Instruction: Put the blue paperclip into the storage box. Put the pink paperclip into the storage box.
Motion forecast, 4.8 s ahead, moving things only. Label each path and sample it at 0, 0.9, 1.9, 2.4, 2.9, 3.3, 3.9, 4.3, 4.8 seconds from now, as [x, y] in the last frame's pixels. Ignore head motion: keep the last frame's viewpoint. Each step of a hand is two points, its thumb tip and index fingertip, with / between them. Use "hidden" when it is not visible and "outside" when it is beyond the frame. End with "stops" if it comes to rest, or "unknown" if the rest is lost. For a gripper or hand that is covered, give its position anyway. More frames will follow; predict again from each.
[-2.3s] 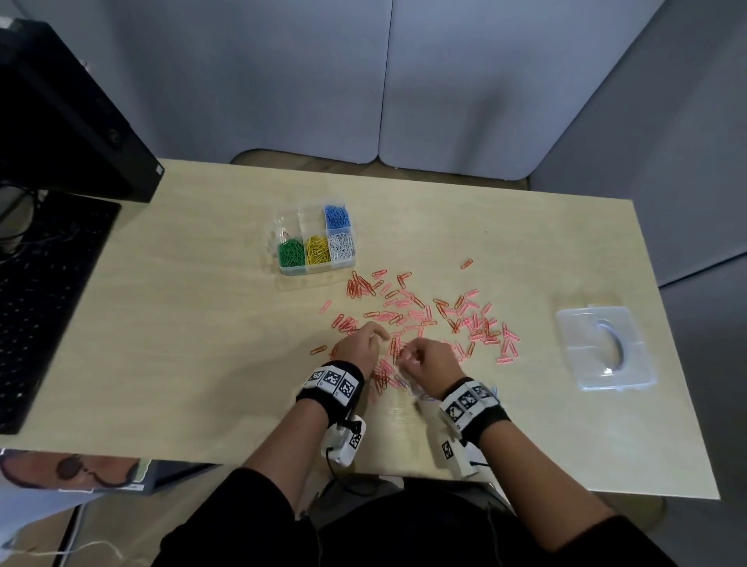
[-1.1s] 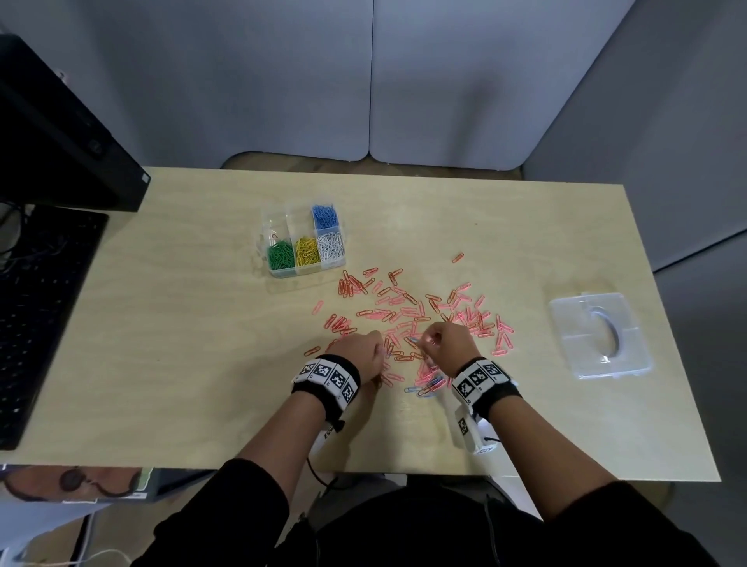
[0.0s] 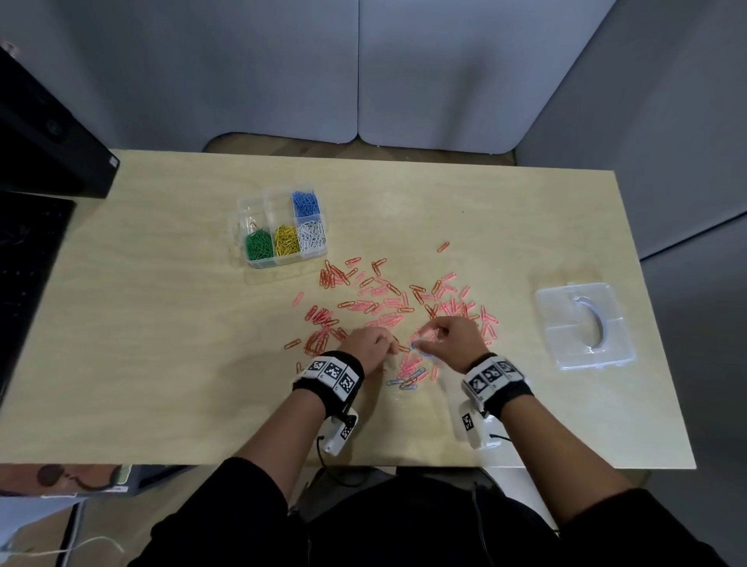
bunch of blue paperclips: [417, 345] [433, 360] [502, 391] [464, 383] [471, 392] [435, 326] [379, 219] [327, 173] [296, 198]
bunch of blue paperclips: hidden hidden [426, 386] [415, 388] [403, 391] [357, 334] [283, 246] [297, 192] hidden
left hand: [385, 343]/[394, 355] [396, 359]/[394, 363] [411, 375]/[412, 373] [415, 372]/[411, 379] [402, 377]/[402, 394] [380, 391]/[377, 412] [271, 216]/[305, 228] [280, 154]/[300, 177] [256, 192]/[260, 186]
right hand: [416, 342]/[423, 335] [437, 353]/[447, 363] [482, 363]/[488, 379] [465, 383]/[469, 384] [442, 398]/[445, 399] [429, 398]/[433, 400] [365, 215]/[354, 210] [329, 176]/[318, 177] [306, 192]/[288, 189]

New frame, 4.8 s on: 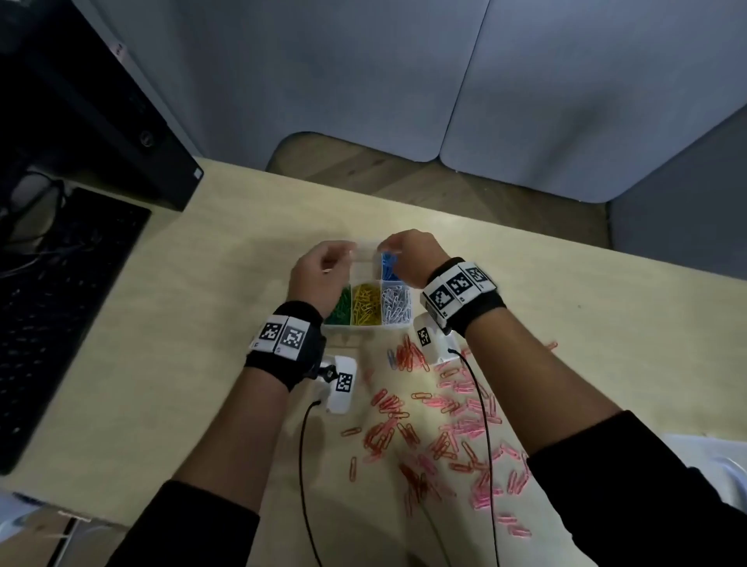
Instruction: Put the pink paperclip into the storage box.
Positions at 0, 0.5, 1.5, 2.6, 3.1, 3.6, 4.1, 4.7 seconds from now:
bunch of pink paperclips: hidden hidden hidden [463, 373] [481, 348] [485, 392] [494, 399] [506, 409]
left hand: [349, 254]/[355, 246] [271, 343]/[221, 318] [345, 353]/[336, 348] [385, 366]/[386, 389] [447, 414]/[442, 393] [437, 418]/[436, 417] [444, 395]/[437, 413] [427, 362]/[437, 380]
right hand: [403, 258]/[381, 246] [383, 357]/[391, 358] [423, 283]/[424, 285] [463, 363]/[452, 358] [466, 353]/[468, 351] [475, 413]/[472, 391] [468, 406]/[473, 407] [495, 391]/[480, 395]

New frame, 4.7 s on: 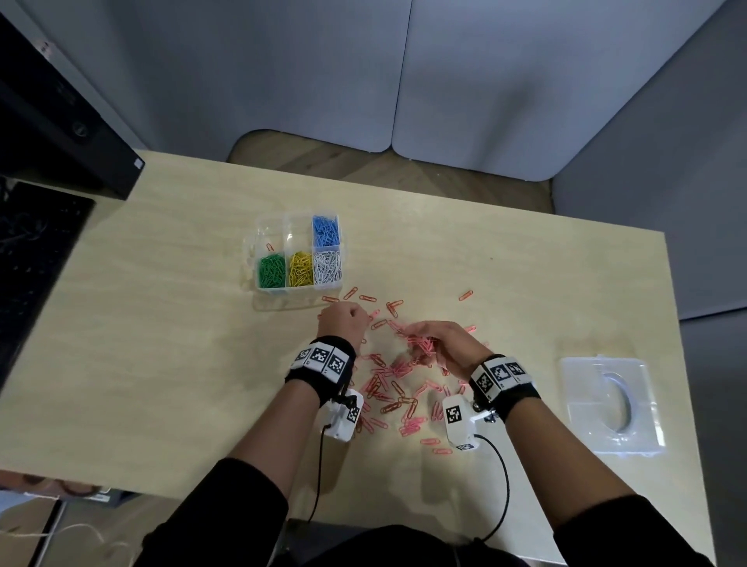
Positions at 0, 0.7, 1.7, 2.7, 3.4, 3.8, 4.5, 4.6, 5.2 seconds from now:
bunch of pink paperclips: [423, 345] hidden hidden [472, 343] [472, 340] [470, 365] [504, 374] [492, 360] [485, 366]
left hand: [354, 312]/[364, 328] [375, 309]/[371, 319] [405, 325]/[400, 326] [420, 319]/[412, 326] [450, 357]/[451, 353] [460, 363]/[457, 360] [440, 341]/[434, 355] [436, 349]/[430, 363] [440, 352]/[442, 377]
right hand: [412, 331]/[401, 336] [390, 326]/[394, 331] [402, 311]/[406, 299] [454, 354]/[461, 344] [461, 376]/[468, 334] [463, 367]/[469, 364] [496, 362]/[487, 354] [494, 357]/[499, 362] [483, 359]/[481, 352]

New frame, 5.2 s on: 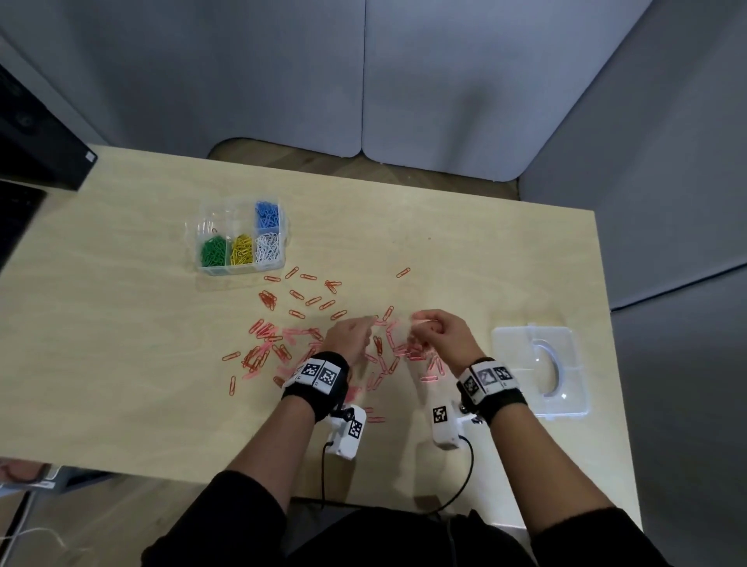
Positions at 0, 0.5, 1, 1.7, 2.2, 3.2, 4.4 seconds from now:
bunch of pink paperclips: hidden hidden [388, 328] [399, 351] hidden hidden hidden
bunch of pink paperclips: [418, 334] [422, 323] [415, 335] [455, 373] [450, 376] [441, 382] hidden
left hand: [371, 321]/[371, 342] [390, 344]/[396, 321] [395, 327]/[388, 327] [396, 348]/[412, 358] [442, 375]/[437, 356] [353, 345]/[350, 354] [347, 389]/[339, 393]
right hand: [415, 328]/[415, 322] [420, 336]/[420, 316] [421, 334]/[422, 333] [451, 357]/[438, 353] [479, 358]/[481, 370] [427, 368]/[432, 365] [365, 416]/[370, 415]

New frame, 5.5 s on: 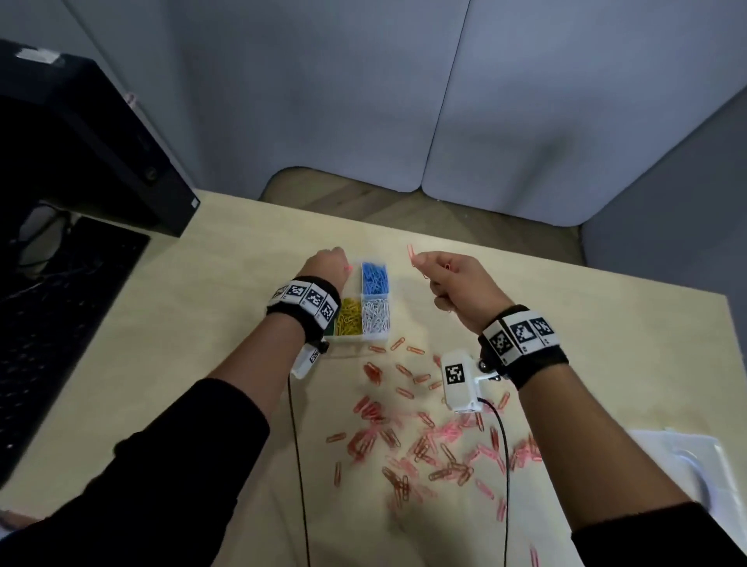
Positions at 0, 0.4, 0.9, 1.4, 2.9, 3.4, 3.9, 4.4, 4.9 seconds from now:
bunch of pink paperclips: [412, 253] [376, 256] [369, 254] [362, 251] hidden hidden hidden hidden hidden
small bunch of pink paperclips: hidden hidden hidden hidden hidden [504, 416] [500, 420] [456, 430] [474, 428]
left hand: [345, 264]/[339, 266] [350, 276]/[351, 276] [350, 255]/[354, 239] [318, 231]/[327, 227] [395, 422]/[396, 417] [411, 419]/[405, 421] [404, 404]/[412, 420] [430, 421]/[424, 420] [442, 429]/[421, 417]
right hand: [416, 259]/[413, 268] [374, 253]/[379, 264] [366, 262]/[373, 275] [364, 254]/[371, 269] [508, 392]/[499, 380] [492, 418]/[492, 423] [489, 427]/[480, 424] [446, 440]/[446, 431] [471, 439]/[472, 438]

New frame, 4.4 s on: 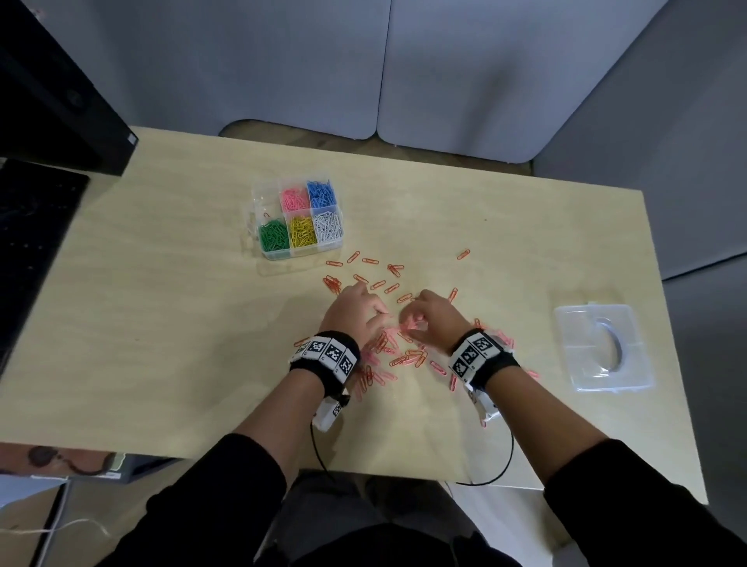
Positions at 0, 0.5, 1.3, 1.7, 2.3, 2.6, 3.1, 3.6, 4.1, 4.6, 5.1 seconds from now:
small bunch of pink paperclips: [411, 323] [425, 317] [446, 325] [457, 329] [464, 341] [467, 346] [446, 345] [466, 380] [491, 363] [513, 347] [488, 338]
left hand: [386, 315]/[381, 315] [397, 322]/[379, 315] [378, 305]/[374, 306] [390, 312]/[402, 322] [415, 326]/[413, 328] [417, 318]/[408, 331] [431, 340]/[426, 340] [423, 325]/[431, 325] [436, 331]/[433, 344] [443, 336]/[434, 333] [454, 316]/[466, 315]
right hand: [403, 332]/[402, 325] [423, 325]/[425, 327] [404, 300]/[407, 301] [451, 312]/[440, 303] [424, 312]/[429, 318] [464, 334]/[455, 325] [446, 346]/[450, 349] [459, 358]/[448, 354] [480, 361]/[480, 364] [483, 341]/[502, 339] [486, 339]/[486, 349]

